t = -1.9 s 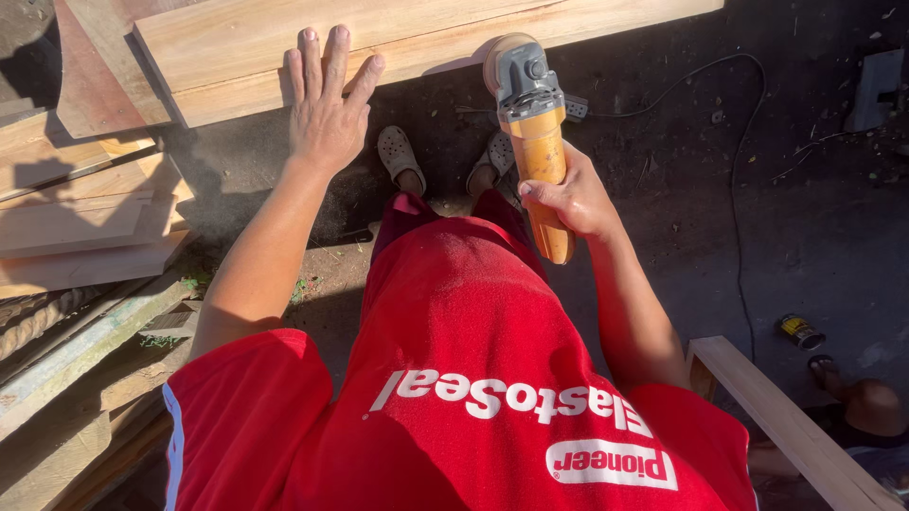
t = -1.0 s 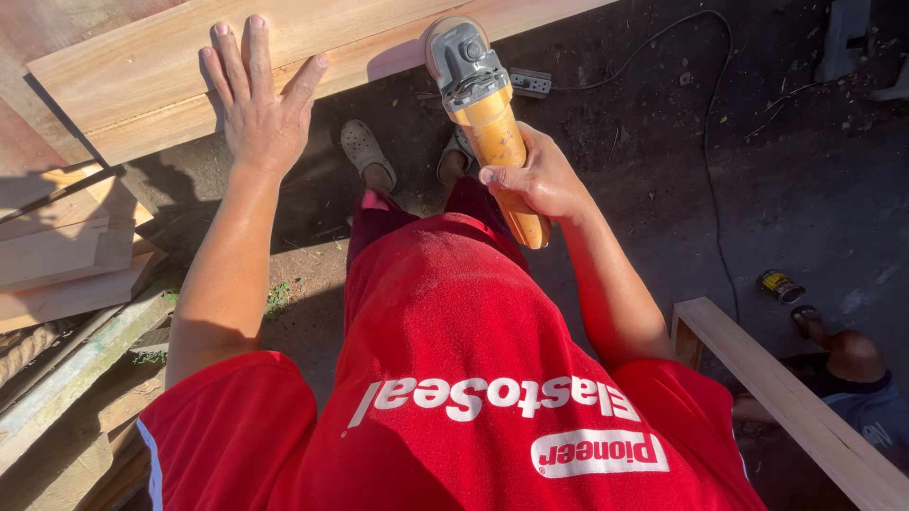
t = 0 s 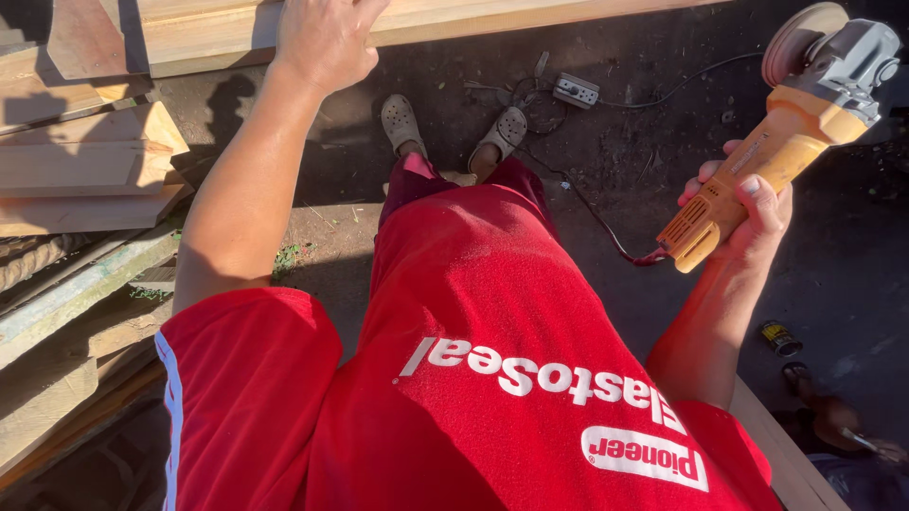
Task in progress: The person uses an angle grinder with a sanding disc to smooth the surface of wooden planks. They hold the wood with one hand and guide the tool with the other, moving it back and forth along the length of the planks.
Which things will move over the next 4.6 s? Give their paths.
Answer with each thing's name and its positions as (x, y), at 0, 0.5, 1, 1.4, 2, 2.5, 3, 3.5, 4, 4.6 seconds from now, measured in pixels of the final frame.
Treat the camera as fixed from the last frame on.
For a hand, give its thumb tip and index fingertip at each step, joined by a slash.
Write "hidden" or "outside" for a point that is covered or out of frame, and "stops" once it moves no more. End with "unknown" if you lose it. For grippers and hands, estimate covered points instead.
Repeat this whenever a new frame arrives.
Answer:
yellow angle grinder with sanding disc: (778, 145) (489, 92) (127, 11) outside outside (127, 21) (265, 2) (266, 3) (126, 23) outside
long mitred wooden plank with stepped edge: (454, 14) outside outside outside outside outside outside outside outside outside
left hand: (355, 33)/(379, 2) outside outside outside outside outside outside outside outside outside
right hand: (747, 182)/(732, 150) (460, 164)/(475, 113) (135, 81)/(175, 46) (141, 61)/(190, 37) (162, 45)/(207, 27) (135, 81)/(172, 56) (246, 49)/(279, 39) (248, 52)/(286, 41) (117, 80)/(170, 53) (398, 42)/(421, 35)

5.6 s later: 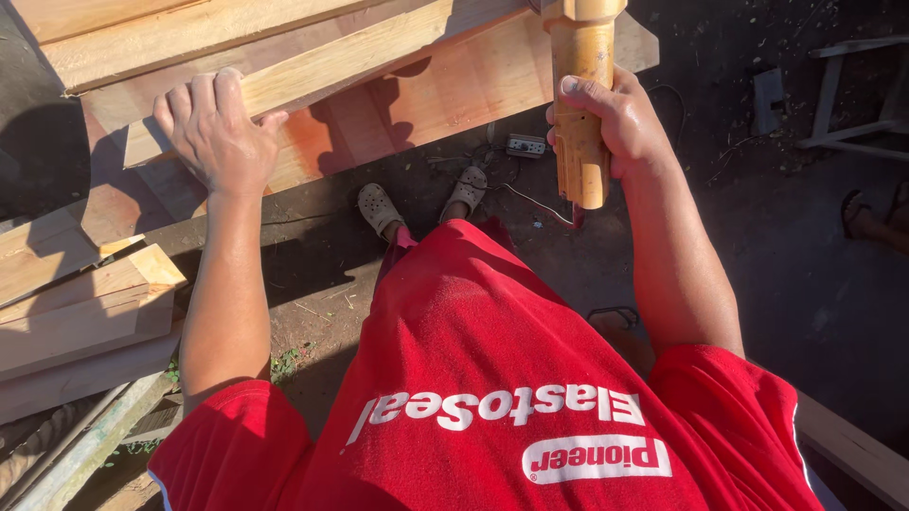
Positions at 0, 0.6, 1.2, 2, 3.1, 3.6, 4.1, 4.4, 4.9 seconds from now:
yellow angle grinder with sanding disc: (582, 50) (672, 66) (704, 182) (648, 305) (615, 416) outside outside (628, 488) (601, 439)
long mitred wooden plank with stepped edge: (376, 47) (424, 9) (544, 67) (544, 67) hidden hidden (576, 18) (544, 34) (539, 25)
left hand: (277, 121)/(239, 95) (268, 123)/(240, 79) (685, 279)/(699, 265) (682, 260)/(682, 252) (792, 271)/(857, 278) unknown
right hand: (567, 82)/(565, 75) (647, 106)/(635, 93) (701, 190)/(676, 182) (669, 300)/(650, 283) (614, 425)/(603, 396) outside outside (603, 492)/(609, 463) (587, 441)/(581, 422)

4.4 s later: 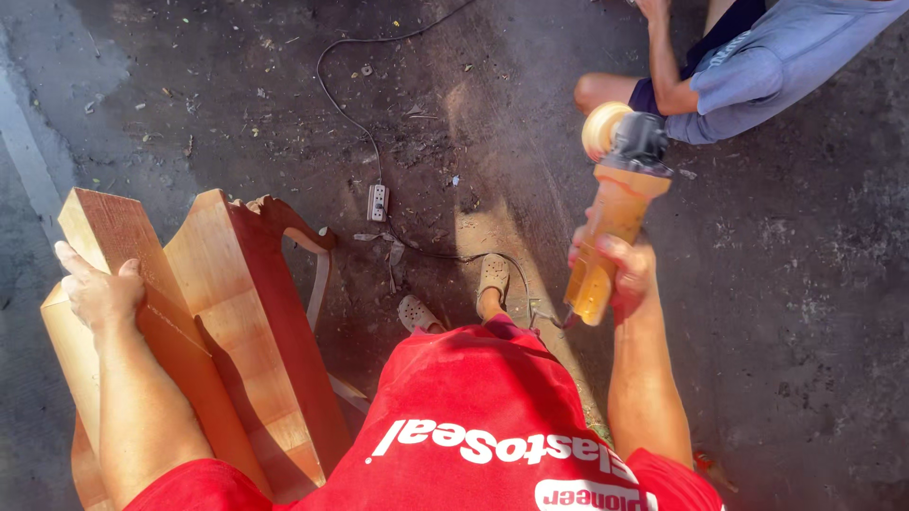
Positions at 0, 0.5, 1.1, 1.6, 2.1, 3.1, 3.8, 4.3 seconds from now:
yellow angle grinder with sanding disc: (619, 206) (566, 228) (613, 256) (532, 131) outside (270, 230) (225, 404) (131, 228)
long mitred wooden plank with stepped edge: (163, 341) (157, 346) (168, 345) (184, 376) (198, 416) (199, 443) (224, 435) (220, 423)
left hand: (136, 261)/(41, 239) (143, 275)/(73, 246) (153, 277)/(84, 245) (174, 315)/(114, 297) (231, 427)/(166, 443) (378, 289)/(351, 265) (258, 485)/(234, 489) (274, 465)/(237, 496)
right hand: (610, 248)/(596, 218) (557, 255)/(551, 245) (602, 271)/(595, 260) (530, 152)/(526, 148) (468, 2)/(448, 11) (293, 259)/(283, 250) (256, 417)/(247, 399) (162, 252)/(173, 241)

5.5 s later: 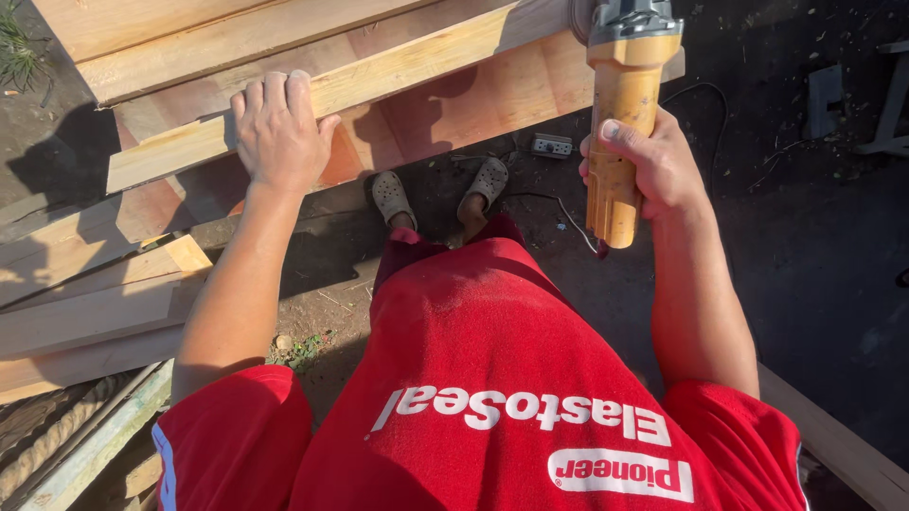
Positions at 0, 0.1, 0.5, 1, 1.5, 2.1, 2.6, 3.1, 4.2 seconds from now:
yellow angle grinder with sanding disc: (626, 92) (548, 110) (400, 166) (344, 168) (502, 122) (629, 72) (382, 150) (406, 135) (650, 200)
long mitred wooden plank with stepped edge: (376, 78) (362, 80) (337, 99) (390, 78) (383, 77) (394, 65) (375, 80) (349, 84) hidden
left hand: (327, 122)/(297, 87) (307, 132)/(276, 94) (248, 156)/(216, 129) (201, 167)/(177, 152) (220, 170)/(179, 151) (217, 172)/(174, 154) (201, 140)/(189, 131) (222, 125)/(205, 99) unknown
right hand: (605, 128)/(601, 116) (533, 155)/(536, 138) (398, 208)/(406, 183) (346, 214)/(356, 188) (486, 160)/(494, 147) (604, 106)/(595, 96) (387, 188)/(393, 170) (405, 161)/(409, 147) (633, 252)/(623, 211)

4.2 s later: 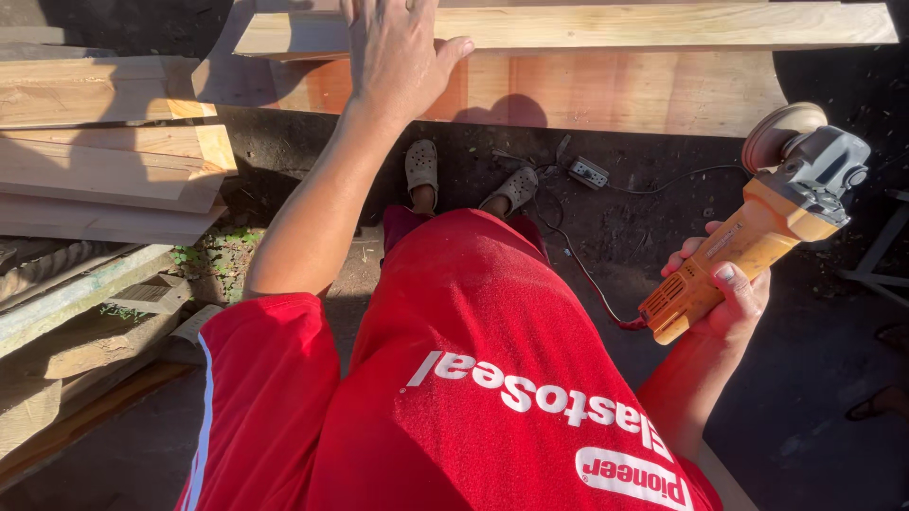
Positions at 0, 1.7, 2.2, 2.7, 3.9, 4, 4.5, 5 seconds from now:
yellow angle grinder with sanding disc: (756, 230) (763, 289) (557, 195) (409, 154) (644, 191) (690, 196) (860, 215) (604, 186)
long mitred wooden plank with stepped edge: hidden (603, 44) (597, 58) (546, 49) (607, 65) (592, 71) (549, 77) (559, 70)
right hand: (725, 273)/(716, 235) (741, 319)/(731, 283) (546, 243)/(543, 205) (402, 205)/(411, 164) (625, 224)/(624, 201) (671, 227)/(666, 205) (838, 239)/(816, 218) (601, 236)/(590, 198)

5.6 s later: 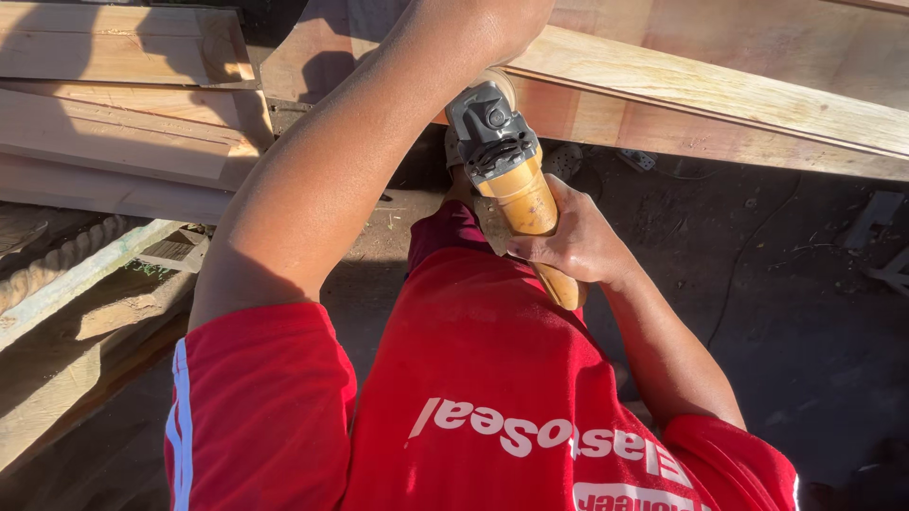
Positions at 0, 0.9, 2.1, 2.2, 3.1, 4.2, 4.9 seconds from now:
yellow angle grinder with sanding disc: (517, 192) (664, 233) outside outside (747, 257) outside (703, 338)
long mitred wooden plank with stepped edge: (717, 97) (783, 111) (718, 101) (748, 107) (767, 128) (838, 147) outside
left hand: outside/(513, 17) (476, 76)/(529, 24) (460, 66)/(476, 20) (472, 90)/(490, 31) (470, 100)/(485, 75) (650, 181)/(717, 117) (720, 279)/(796, 302)
right hand: (507, 252)/(514, 198) (637, 277)/(641, 236) outside outside/(899, 307) (728, 301)/(730, 253) outside/(883, 304) (714, 348)/(704, 318)

